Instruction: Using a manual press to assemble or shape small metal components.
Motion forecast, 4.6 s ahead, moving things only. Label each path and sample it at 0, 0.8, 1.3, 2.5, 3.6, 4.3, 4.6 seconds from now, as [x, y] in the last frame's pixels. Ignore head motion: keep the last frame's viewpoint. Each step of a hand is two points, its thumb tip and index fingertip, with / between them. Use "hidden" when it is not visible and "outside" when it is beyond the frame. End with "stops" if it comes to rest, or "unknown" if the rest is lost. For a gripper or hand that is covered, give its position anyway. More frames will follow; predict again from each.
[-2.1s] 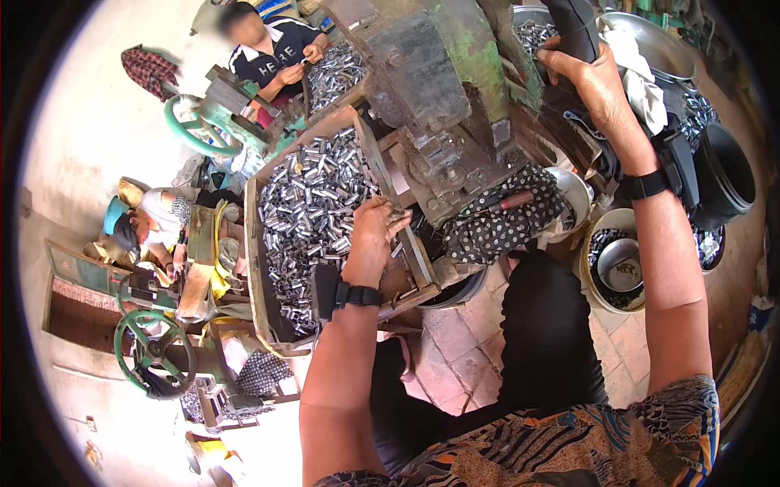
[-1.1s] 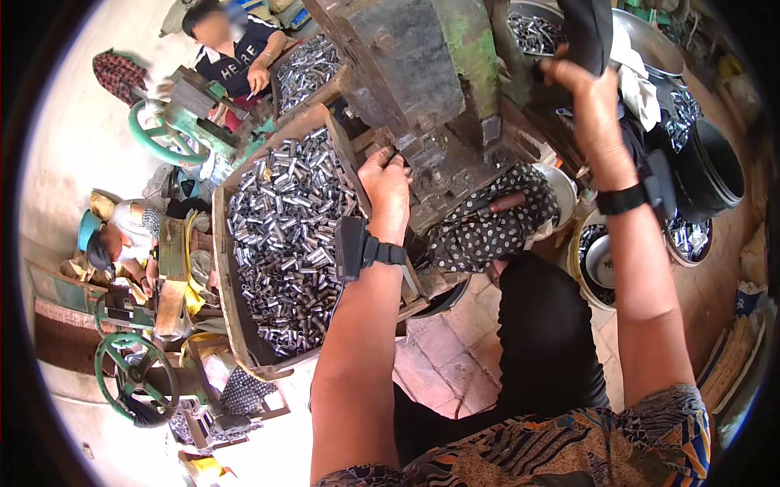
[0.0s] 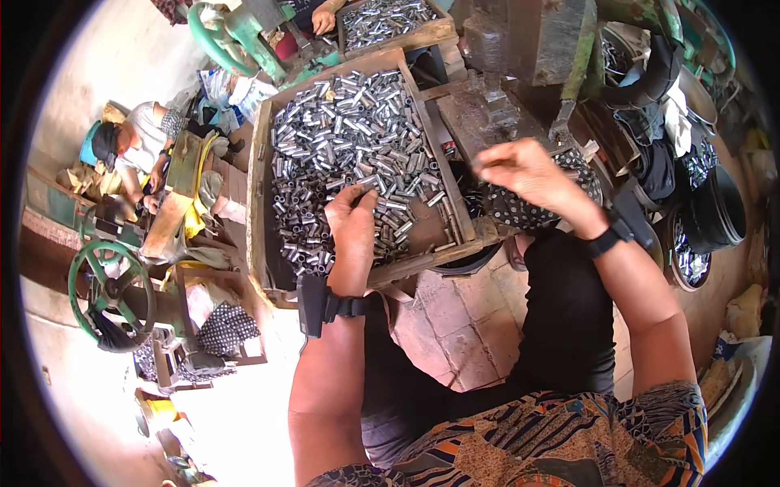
small shiny metal tube: hidden [400, 205] [411, 200] [411, 193] [418, 203] [351, 226] hidden
left hand: [373, 193]/[374, 187] [376, 221]/[375, 210] [383, 222]/[379, 208] [397, 194]/[396, 192] [410, 199]/[414, 198] [343, 196]/[356, 203] [387, 222]/[380, 222]
right hand: [485, 176]/[476, 165] [409, 214]/[403, 203] [411, 215]/[409, 198] [425, 181]/[428, 179] [427, 194]/[427, 195] [419, 225]/[410, 226] [421, 225]/[417, 224]

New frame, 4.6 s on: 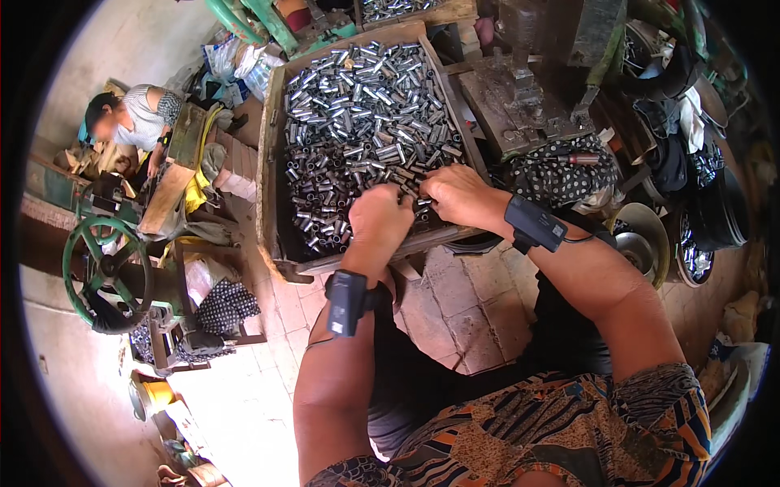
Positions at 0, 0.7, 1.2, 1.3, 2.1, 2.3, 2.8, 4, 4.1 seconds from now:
press handwheel with black-wrapped rim: [656, 46] [656, 46] [656, 46] [656, 46] [656, 46] [656, 46] [656, 46] [676, 36] [675, 35]
small shiny metal tube: hidden [429, 181] [439, 182] [442, 181] [443, 177] [452, 175] [461, 174] [470, 144] [473, 140]
left hand: [405, 194]/[396, 194] [411, 209]/[414, 201] [424, 210]/[424, 204] [427, 209]/[425, 205] [430, 175]/[427, 172] [437, 179]/[435, 175] [456, 185]/[453, 177] [462, 145]/[463, 140] [465, 142]/[466, 137]
right hand: [439, 199]/[435, 197] [441, 192]/[435, 175] [446, 198]/[430, 173] [448, 197]/[431, 172] [458, 180]/[452, 170] [464, 168]/[461, 165] [469, 170]/[462, 169] [673, 83]/[690, 73] [663, 81]/[677, 71]

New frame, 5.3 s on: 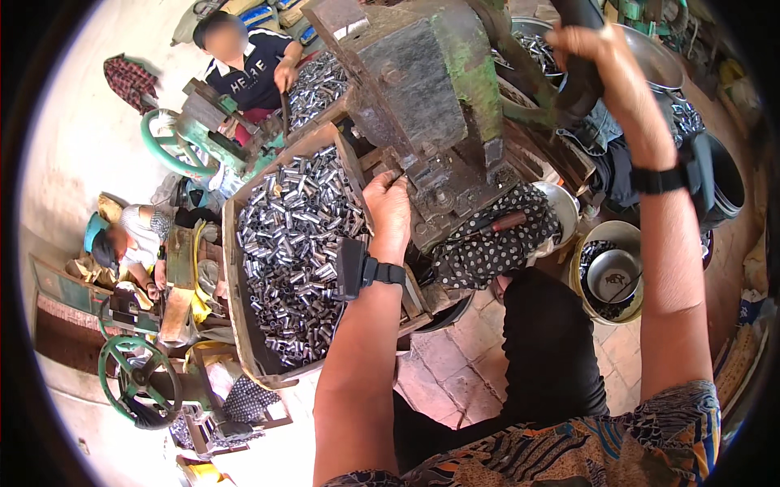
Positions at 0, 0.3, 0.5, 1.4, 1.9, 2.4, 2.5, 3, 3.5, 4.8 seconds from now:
press handwheel with black-wrapped rim: [561, 55] [566, 55] [565, 59] [565, 76] [577, 57] [564, 79] [565, 80] [546, 47] stops
small shiny metal tube: [403, 173] [403, 174] [400, 181] [401, 175] [403, 173] [367, 234] [354, 258] hidden hidden hidden
left hand: [404, 178]/[401, 173] [408, 177]/[409, 174] [397, 185]/[396, 185] [392, 180]/[389, 173] [411, 175]/[405, 169] [376, 232]/[372, 226] [363, 256]/[362, 250] [381, 310]/[377, 302] [381, 315]/[381, 306] [366, 307]/[366, 296]
right hand: [555, 43]/[557, 44] [559, 71]/[560, 76] [552, 67]/[557, 60] outside/[551, 1] [554, 85]/[556, 90] [550, 100]/[557, 93] [557, 111]/[565, 97] [410, 268]/[403, 260] [395, 274]/[393, 271] [381, 275]/[370, 268]

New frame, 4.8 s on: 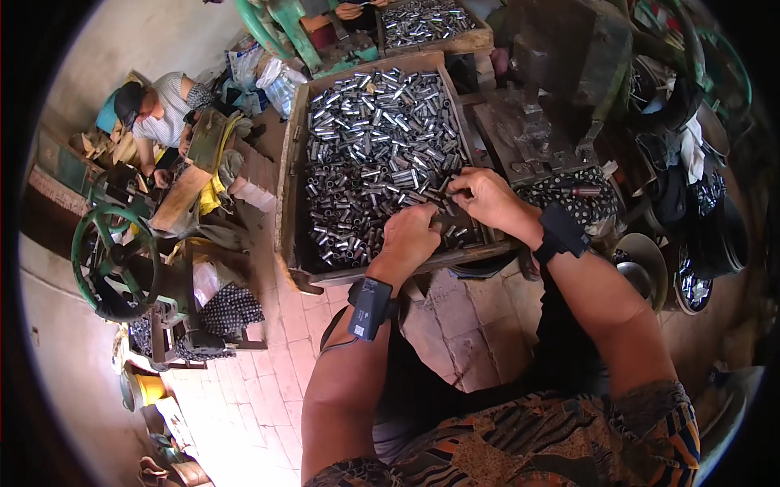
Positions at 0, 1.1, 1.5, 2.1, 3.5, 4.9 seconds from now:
small shiny metal tube: [450, 194] [455, 197] [455, 193] [465, 208] [471, 198] [459, 202]
left hand: [434, 227]/[434, 217] [438, 197]/[438, 192] [438, 196]/[436, 190] [457, 211]/[458, 206] [459, 219]/[455, 211] [447, 207]/[446, 204]
right hand: [462, 199]/[451, 189] [468, 193]/[466, 190] [469, 190]/[467, 187] [478, 199]/[473, 201] [472, 197]/[469, 187] [469, 192]/[471, 190]

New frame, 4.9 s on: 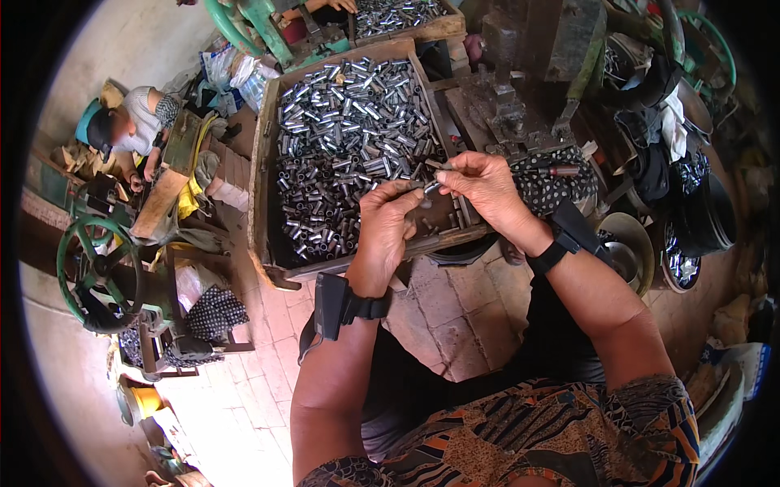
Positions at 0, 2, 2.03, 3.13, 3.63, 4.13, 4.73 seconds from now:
small shiny metal tube: [431, 186] [450, 179] [451, 178] [477, 107] [482, 100] [476, 106] [459, 144]
left hand: [420, 192]/[418, 189] [440, 179]/[437, 179] [439, 178]/[436, 178] [470, 107]/[466, 101] [483, 103]/[478, 97] [474, 108]/[474, 111] [455, 139]/[457, 131]
right hand: [441, 176]/[444, 173] [528, 133]/[526, 124] [547, 126]/[545, 115] [649, 55]/[647, 58] [655, 36]/[653, 40] [640, 68]/[641, 64] [640, 68]/[639, 66]

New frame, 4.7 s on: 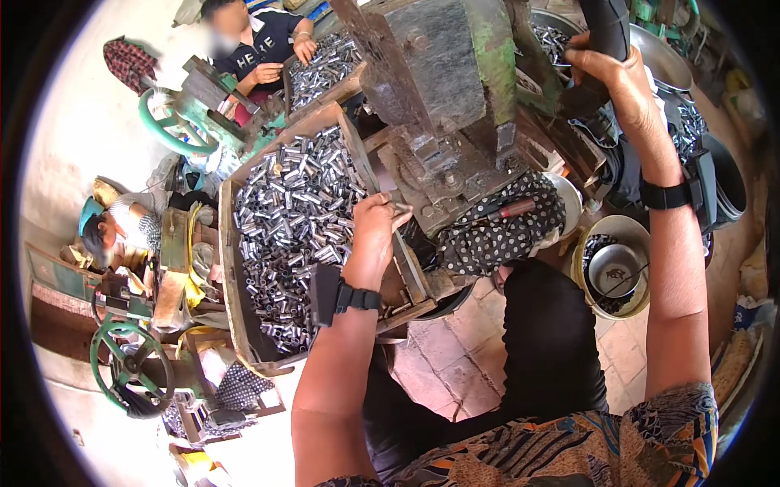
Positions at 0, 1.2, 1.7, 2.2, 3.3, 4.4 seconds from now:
press handwheel with black-wrapped rim: [579, 51] [586, 50] [533, 52] stops
small shiny metal tube: [401, 208] [406, 173] [365, 284] hidden hidden hidden
left hand: [395, 205]/[396, 195] [404, 176]/[397, 170] [366, 285]/[364, 276] [379, 301]/[386, 291] [356, 286]/[355, 276] [364, 283]/[359, 265]
right hand: [572, 55]/[572, 51] [570, 58]/[574, 57] [561, 140]/[565, 107] [385, 270]/[375, 259] [374, 270]/[367, 265] [380, 261]/[371, 257]

